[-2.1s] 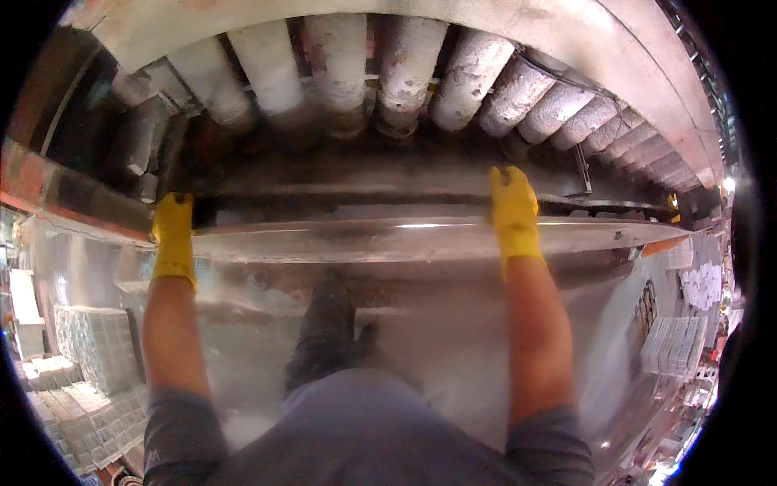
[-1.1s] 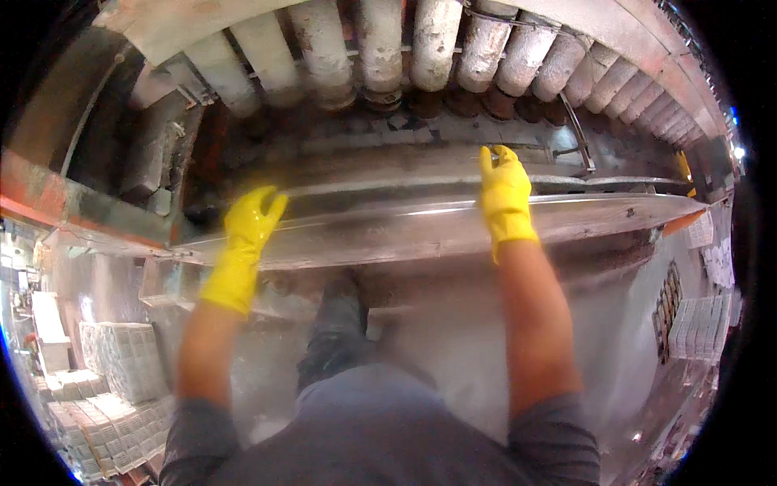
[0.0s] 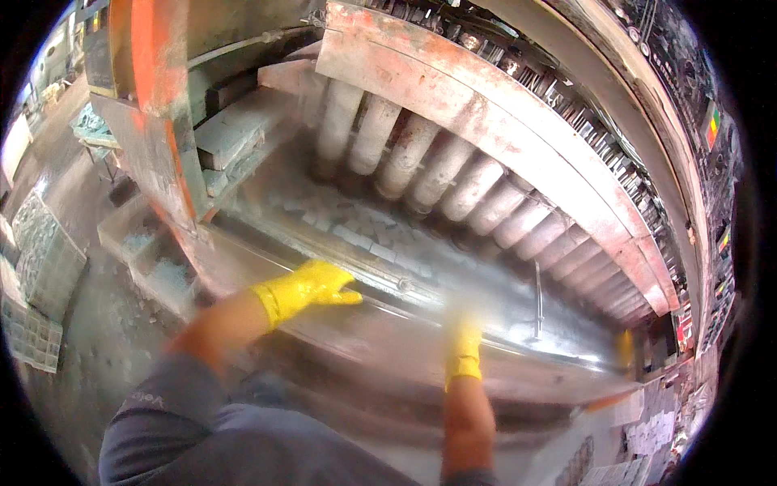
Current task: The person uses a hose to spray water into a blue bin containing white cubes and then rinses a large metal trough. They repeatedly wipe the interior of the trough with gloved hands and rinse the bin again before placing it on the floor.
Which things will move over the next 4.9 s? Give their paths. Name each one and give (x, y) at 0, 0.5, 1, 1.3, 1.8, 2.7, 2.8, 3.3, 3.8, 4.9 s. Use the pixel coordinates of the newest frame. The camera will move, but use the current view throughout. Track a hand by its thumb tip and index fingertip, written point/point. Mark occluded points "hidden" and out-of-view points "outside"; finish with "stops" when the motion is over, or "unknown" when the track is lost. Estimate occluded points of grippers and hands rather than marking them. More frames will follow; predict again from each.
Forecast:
left hand: (357, 299)/(351, 280) (363, 326)/(361, 304) (359, 322)/(366, 295) (367, 314)/(375, 286) (369, 298)/(374, 272) (255, 233)/(255, 203) (246, 231)/(246, 204) (251, 228)/(252, 216) (256, 235)/(254, 219) (255, 200)/(264, 189)
right hand: (449, 309)/(455, 306) (458, 321)/(465, 319) (391, 331)/(412, 321) (311, 436)/(330, 437) (291, 482)/(303, 475) (426, 336)/(440, 327) (423, 296)/(438, 285) (405, 254)/(414, 260) (401, 254)/(408, 260) (398, 297)/(405, 299)

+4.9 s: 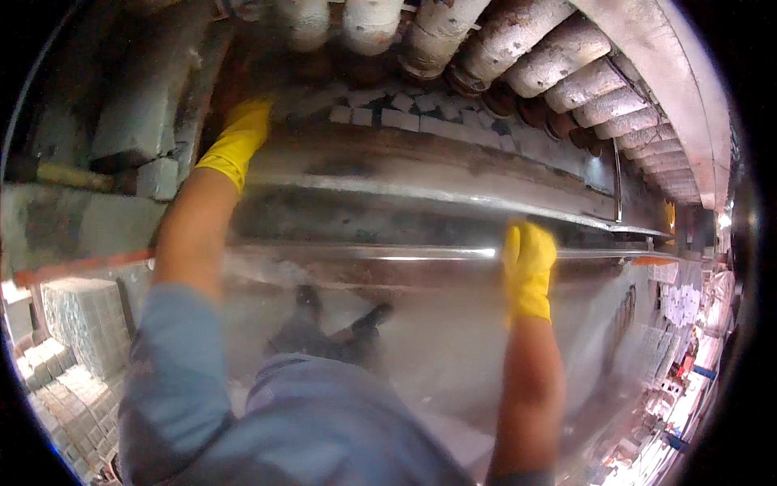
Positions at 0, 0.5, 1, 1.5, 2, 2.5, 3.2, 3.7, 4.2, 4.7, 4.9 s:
left hand: (261, 119)/(267, 100) (291, 117)/(298, 96) (311, 133)/(310, 117) (323, 132)/(317, 122) (504, 281)/(507, 256) (505, 258)/(495, 237) (495, 242)/(487, 221) (501, 221)/(496, 184) (321, 112)/(315, 100) (295, 38)/(284, 36) (297, 36)/(284, 33)
right hand: (509, 227)/(513, 224) (525, 239)/(530, 229) (534, 256)/(540, 245) (527, 266)/(535, 256) (529, 260)/(533, 252) (525, 238)/(525, 236) (510, 207)/(510, 209) (527, 172)/(534, 176) (530, 155)/(533, 163) (540, 201)/(533, 195) (545, 225)/(538, 219)

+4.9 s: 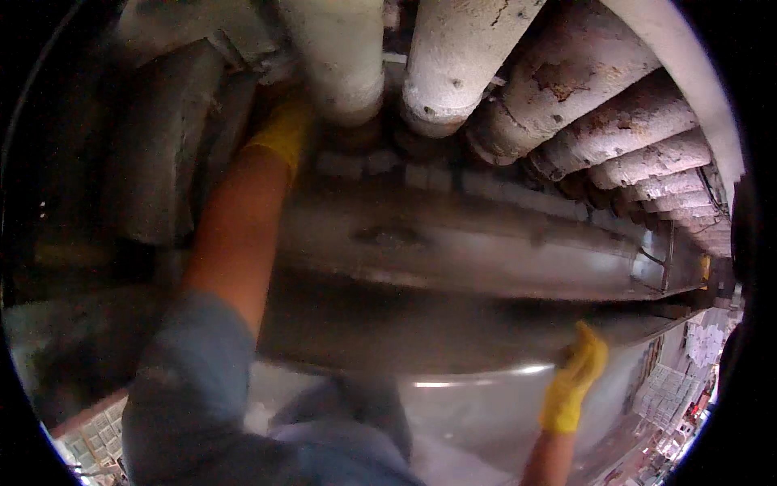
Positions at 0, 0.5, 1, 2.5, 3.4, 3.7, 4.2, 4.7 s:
left hand: (321, 75)/(306, 69) (299, 90)/(283, 81) (300, 92)/(281, 82) (311, 175)/(279, 161) (479, 440)/(500, 419) (491, 421)/(526, 383) (531, 416)/(555, 377) (595, 375)/(624, 356)
right hand: (585, 344)/(580, 330) (578, 375)/(574, 359) (566, 403)/(566, 383) (543, 425)/(546, 409) (520, 411)/(531, 398) (516, 408)/(524, 397) outside (439, 471)/(432, 467)

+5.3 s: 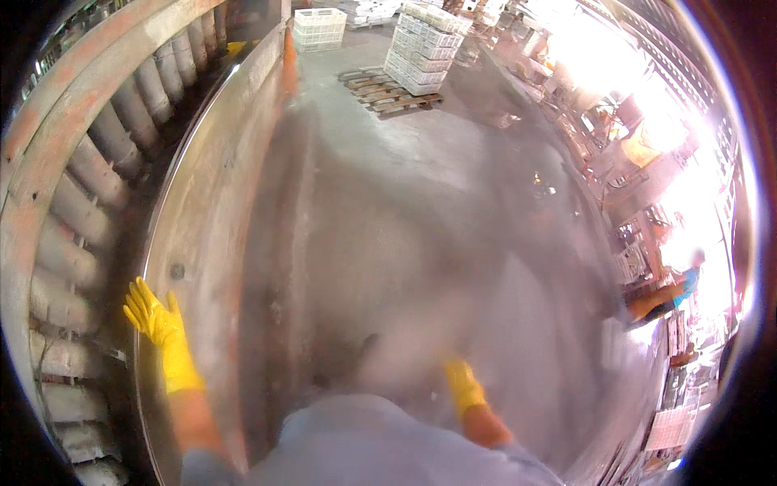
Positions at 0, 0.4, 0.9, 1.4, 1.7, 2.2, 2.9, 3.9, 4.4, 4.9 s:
rusty orange metal bar with yellow flap: hidden hidden hidden hidden hidden hidden hidden (215, 38) (211, 42) (208, 53)
left hand: (164, 293)/(136, 277) (152, 282)/(124, 275) (165, 219)/(140, 210) (235, 98)/(218, 86) (242, 84)/(227, 73) (227, 93)/(216, 84) (242, 99)/(231, 98) (231, 41)/(227, 47) (231, 43)/(227, 49) (231, 49)/(225, 55)
right hand: (441, 359)/(452, 346) (440, 352)/(444, 345) (412, 175)/(416, 172) (427, 204)/(426, 204) (417, 157)/(417, 157) (393, 94)/(391, 96) (368, 81)/(372, 86) (345, 48)/(347, 52) (282, 31)/(284, 34) (258, 35)/(251, 34)

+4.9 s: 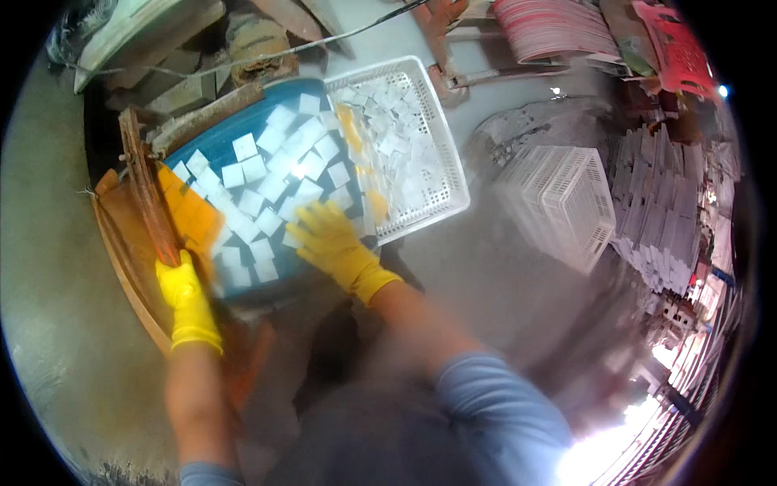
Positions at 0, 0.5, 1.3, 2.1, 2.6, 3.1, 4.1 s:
rusty orange metal bar with yellow flap: (148, 192) (147, 191) (167, 188) (166, 183) (157, 186) (158, 194) (169, 208)
grey long-nozzle spray gun: (70, 30) (70, 30) (70, 30) (86, 42) (354, 195) (425, 312) (351, 246)
left hand: (185, 250)/(167, 253) (184, 251)/(163, 255) (199, 249)/(174, 252) (200, 247)/(176, 251) (197, 243)/(176, 245) (203, 248)/(173, 247) (204, 263)/(191, 268)
right hand: (304, 248)/(292, 223) (417, 200)/(416, 173) (212, 117)/(217, 79) unknown

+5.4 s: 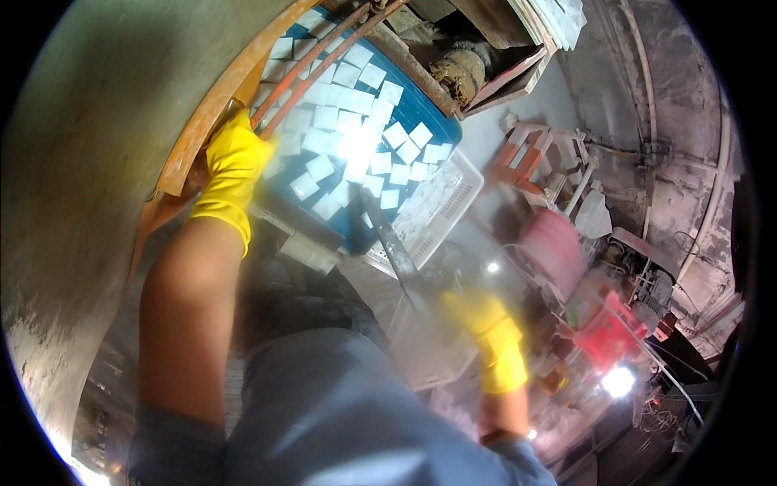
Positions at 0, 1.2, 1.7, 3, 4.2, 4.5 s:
rusty orange metal bar with yellow flap: (312, 63) (296, 66) (298, 63) (292, 64) stops
grey long-nozzle spray gun: (410, 277) (372, 314) (358, 326) (331, 339) (326, 338) (323, 336)
left hand: (270, 130)/(250, 116) (269, 122)/(248, 109) (271, 119)/(246, 106) (275, 113)/(249, 96) stops
right hand: (445, 297)/(444, 301) (402, 335)/(401, 338) (384, 351)/(383, 350) (357, 361)/(354, 364) (354, 364)/(349, 360) (352, 362)/(348, 359)

